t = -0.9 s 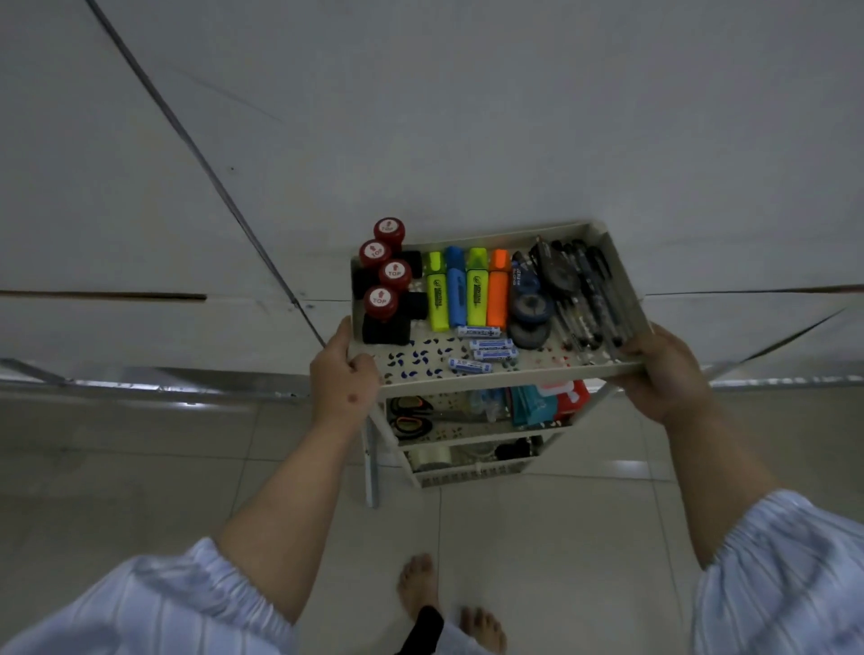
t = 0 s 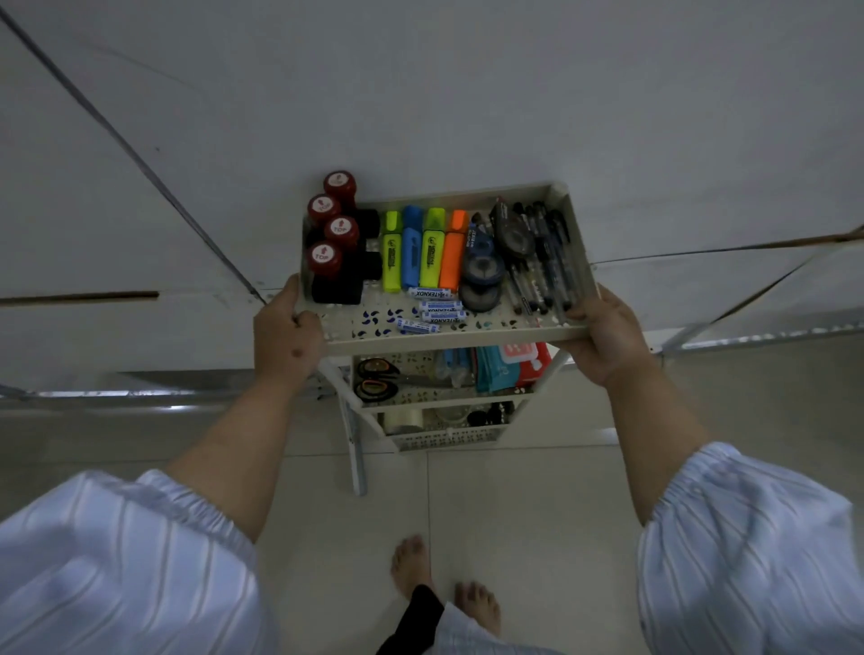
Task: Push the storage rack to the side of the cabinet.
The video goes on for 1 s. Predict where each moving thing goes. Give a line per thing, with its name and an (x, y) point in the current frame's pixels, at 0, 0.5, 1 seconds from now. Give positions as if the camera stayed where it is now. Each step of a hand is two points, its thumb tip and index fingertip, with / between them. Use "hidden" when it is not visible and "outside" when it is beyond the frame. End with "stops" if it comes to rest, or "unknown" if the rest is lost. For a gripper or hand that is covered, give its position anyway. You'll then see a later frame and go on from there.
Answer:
beige three-tier storage rack: (445, 311) (441, 321) (442, 335)
left hand: (297, 314)/(307, 273) (296, 323)/(299, 279) (303, 326)/(273, 293)
right hand: (563, 317)/(549, 282) (561, 324)/(549, 293) (569, 296)/(569, 309)

